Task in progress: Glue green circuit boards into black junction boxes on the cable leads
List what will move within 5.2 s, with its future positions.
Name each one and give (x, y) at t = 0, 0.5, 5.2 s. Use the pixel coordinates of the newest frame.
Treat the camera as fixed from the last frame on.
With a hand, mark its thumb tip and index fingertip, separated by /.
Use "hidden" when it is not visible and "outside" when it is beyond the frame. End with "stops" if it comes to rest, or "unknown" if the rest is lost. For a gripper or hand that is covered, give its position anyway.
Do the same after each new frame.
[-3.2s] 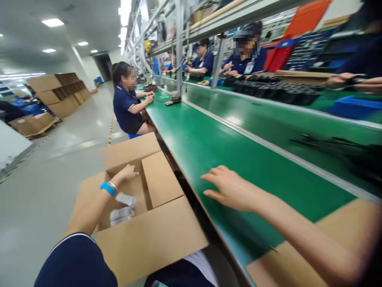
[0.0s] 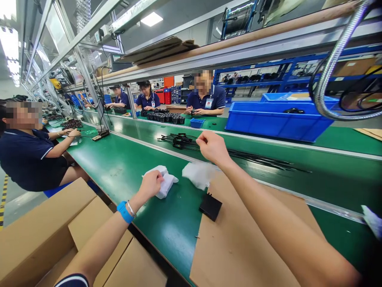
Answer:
white plastic bag: (200, 173) (187, 166) hidden
right hand: (198, 141)/(200, 144) (189, 159)/(187, 166) unknown

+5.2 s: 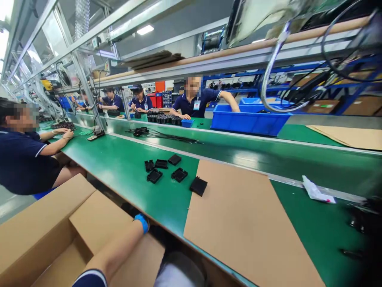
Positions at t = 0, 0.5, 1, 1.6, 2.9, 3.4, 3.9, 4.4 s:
black junction box: (198, 186) (198, 186) (198, 186) (205, 200) (231, 205) (255, 229) (255, 234) (255, 234)
black junction box: (179, 175) (179, 175) (179, 175) (179, 175) (221, 186) (244, 213) (236, 219) (236, 219)
black junction box: (154, 176) (154, 176) (154, 176) (160, 179) (183, 174) (248, 203) (234, 204) (237, 203)
black junction box: (161, 163) (161, 163) (161, 163) (160, 167) (178, 161) (240, 190) (227, 192) (244, 191)
black junction box: (149, 166) (149, 166) (149, 166) (141, 171) (172, 155) (244, 179) (229, 180) (246, 179)

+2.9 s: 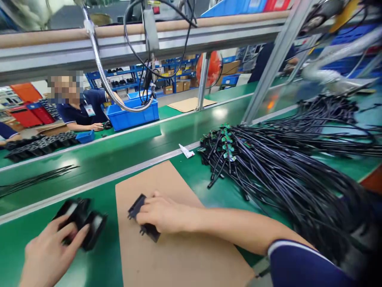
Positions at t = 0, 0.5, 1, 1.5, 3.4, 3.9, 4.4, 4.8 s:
black junction box: (150, 230) (174, 234) (174, 243) stops
black junction box: (137, 207) (164, 214) (163, 226) stops
black junction box: (94, 230) (164, 196) (157, 208) stops
black junction box: (79, 213) (157, 185) (150, 195) (157, 190) (151, 191) stops
black junction box: (66, 211) (154, 173) (147, 181) (153, 178) (148, 179) stops
round green circuit board with cable leads: hidden hidden hidden hidden (167, 189) (154, 180) (149, 178) (148, 178)
round green circuit board with cable leads: hidden hidden hidden hidden (171, 250) (167, 243) stops
left hand: (98, 218)/(90, 230) (158, 191)/(157, 180) (152, 199)/(154, 184) (169, 177)/(166, 165) (153, 263)/(151, 215) (136, 202)/(136, 209) (130, 193)/(130, 192) (143, 211)/(143, 216)
right hand: (149, 223)/(143, 227) (175, 220)/(174, 222) (182, 194)/(184, 190) (238, 129)/(240, 129) (208, 159)/(214, 155) (154, 183)/(155, 178) (158, 175)/(159, 173) (166, 207)/(164, 202)

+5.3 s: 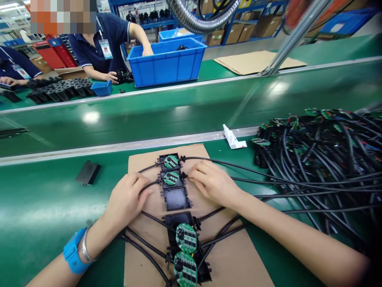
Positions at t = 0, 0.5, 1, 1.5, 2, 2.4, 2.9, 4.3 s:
white glue tube: (233, 139) (233, 139) (233, 139) (233, 139) (233, 139) (233, 139) (233, 139) (176, 157)
round green circuit board with cable leads: (186, 238) (188, 242) (175, 198) stops
round green circuit board with cable leads: (186, 269) (186, 269) (186, 269) (186, 285) (180, 232) (180, 227) stops
round green circuit board with cable leads: hidden outside outside outside outside outside (193, 274) (185, 258)
left hand: (150, 190)/(149, 185) (156, 225)/(161, 224) (148, 203)/(149, 204) (169, 273)/(171, 264) (155, 233)/(157, 230) (158, 275)/(165, 260) (153, 274)/(157, 270) (186, 171)/(180, 175)
right hand: (194, 179)/(191, 183) (194, 247)/(198, 250) (192, 198)/(186, 191) outside/(186, 279) (207, 225)/(204, 227) (213, 252)/(203, 246) (250, 257)/(247, 271) (180, 171)/(179, 167)

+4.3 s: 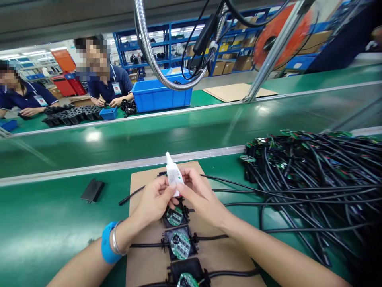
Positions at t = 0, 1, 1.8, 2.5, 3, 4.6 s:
white glue tube: (174, 174) (167, 177) (179, 183) (186, 168) (183, 168) (187, 172)
left hand: (181, 184)/(177, 189) (171, 184)/(172, 185) (185, 191)/(192, 195) (150, 180)/(154, 178) stops
right hand: (176, 184)/(175, 181) (175, 191)/(176, 194) (176, 183)/(175, 187) (173, 168)/(175, 171) (169, 167)/(172, 171) (172, 173)/(176, 175)

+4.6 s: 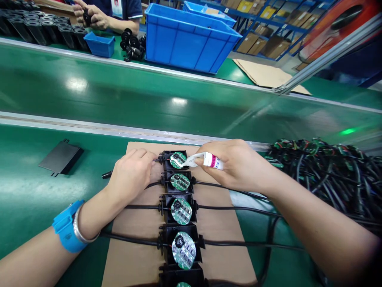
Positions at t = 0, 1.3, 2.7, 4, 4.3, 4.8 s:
white glue tube: (203, 160) (193, 169) (226, 181) (213, 209) (214, 208) (205, 256)
left hand: (150, 161)/(155, 160) (169, 203)/(181, 194) (167, 214)/(175, 211) (154, 250)/(178, 226) (153, 248)/(177, 225) outside/(179, 270)
right hand: (198, 163)/(200, 167) (190, 171)/(191, 178) (220, 186)/(218, 190) (210, 209)/(210, 218) (215, 210)/(211, 217) (209, 257)/(199, 264)

